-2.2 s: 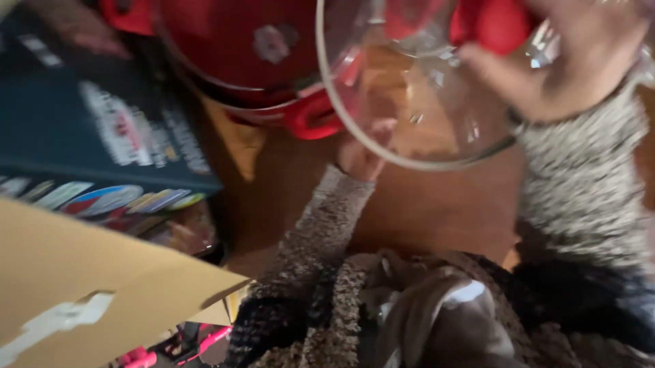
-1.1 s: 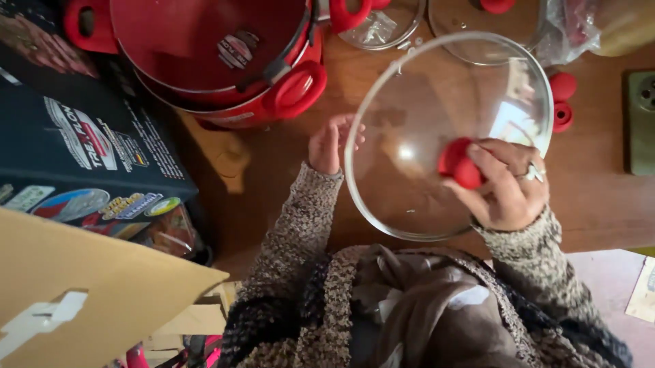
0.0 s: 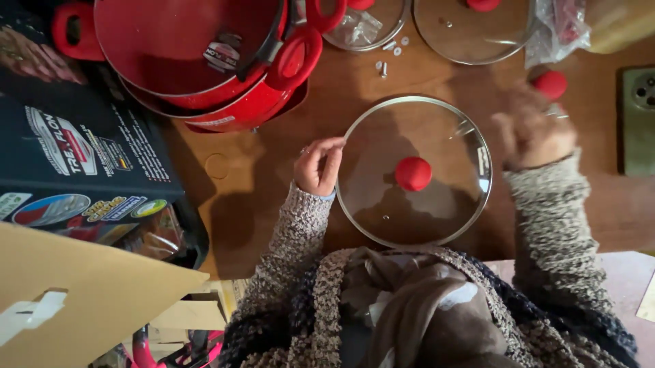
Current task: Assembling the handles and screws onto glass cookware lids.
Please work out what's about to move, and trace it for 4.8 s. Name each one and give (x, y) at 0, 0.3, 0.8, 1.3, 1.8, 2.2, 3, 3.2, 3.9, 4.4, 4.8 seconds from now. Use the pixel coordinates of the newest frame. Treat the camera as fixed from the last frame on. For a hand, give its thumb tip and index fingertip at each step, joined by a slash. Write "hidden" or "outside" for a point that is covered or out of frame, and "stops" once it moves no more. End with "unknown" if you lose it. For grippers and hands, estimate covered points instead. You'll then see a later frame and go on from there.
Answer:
medium glass lid with red knob: (478, 10) (478, 10) (486, 4) (492, 6) (575, 58) (480, 141) (502, 177) (500, 180) (498, 55) (488, 20) (497, 18)
left hand: (336, 147)/(339, 139) (338, 147)/(341, 140) (340, 148)/(344, 140) (341, 149)/(346, 142) (375, 156)/(372, 135) (453, 168)/(460, 141) (467, 194)/(485, 183) (464, 193)/(480, 187) (361, 177)/(359, 165) (360, 178)/(357, 166) (356, 177)/(354, 167)
right hand: (500, 118)/(513, 99) (574, 86)/(575, 62) (490, 10)/outside (505, 5)/outside (590, 56)/(604, 26) (477, 140)/(476, 119) (527, 170)/(507, 154) (533, 171)/(499, 151) (499, 65)/(528, 31) (495, 23)/outside (502, 11)/outside

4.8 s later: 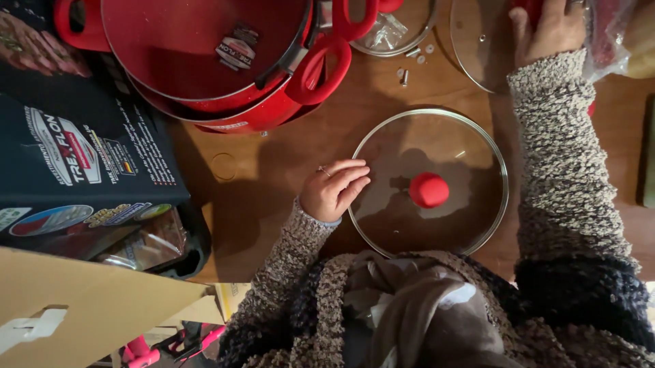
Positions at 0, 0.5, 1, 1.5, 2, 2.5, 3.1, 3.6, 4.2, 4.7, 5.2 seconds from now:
medium glass lid with red knob: (514, 29) (506, 24) (529, 24) stops
red two-handled pot: (207, 31) (207, 31) (207, 31) (207, 31) (207, 31) (210, 9) (218, 3) (243, 10) (409, 165) (338, 194) (295, 180)
left hand: (366, 180)/(364, 170) (362, 177)/(359, 168) (360, 167)/(359, 159) (356, 176)/(354, 167) (351, 173)/(349, 161) (342, 163)/(340, 151) (344, 163)/(342, 151) (346, 185)/(327, 149) (314, 264)/(286, 177) (294, 275)/(255, 222) (243, 223)/(234, 201)
right hand: (520, 22)/outside (515, 24)/outside (400, 51)/outside (343, 80)/(317, 32) (348, 59)/(362, 1) (341, 50)/(331, 45) (337, 88)/(315, 68) (418, 150)/(386, 113) (529, 265)/(494, 228) (462, 261)/(433, 232) (380, 268)/(370, 250)

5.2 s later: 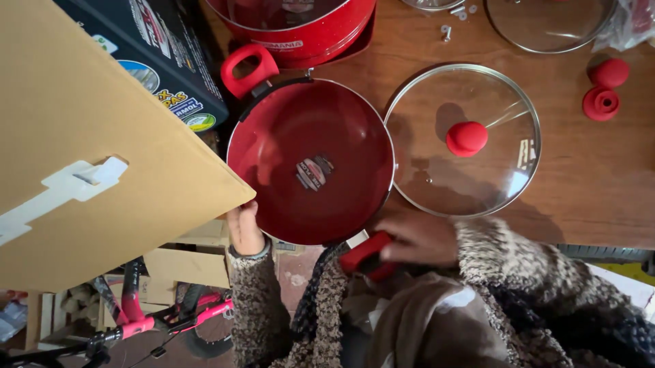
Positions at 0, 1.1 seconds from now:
large glass lid with red knob: (463, 140) (506, 141)
right hand: (388, 256)/(378, 240) (497, 142)/(516, 121)

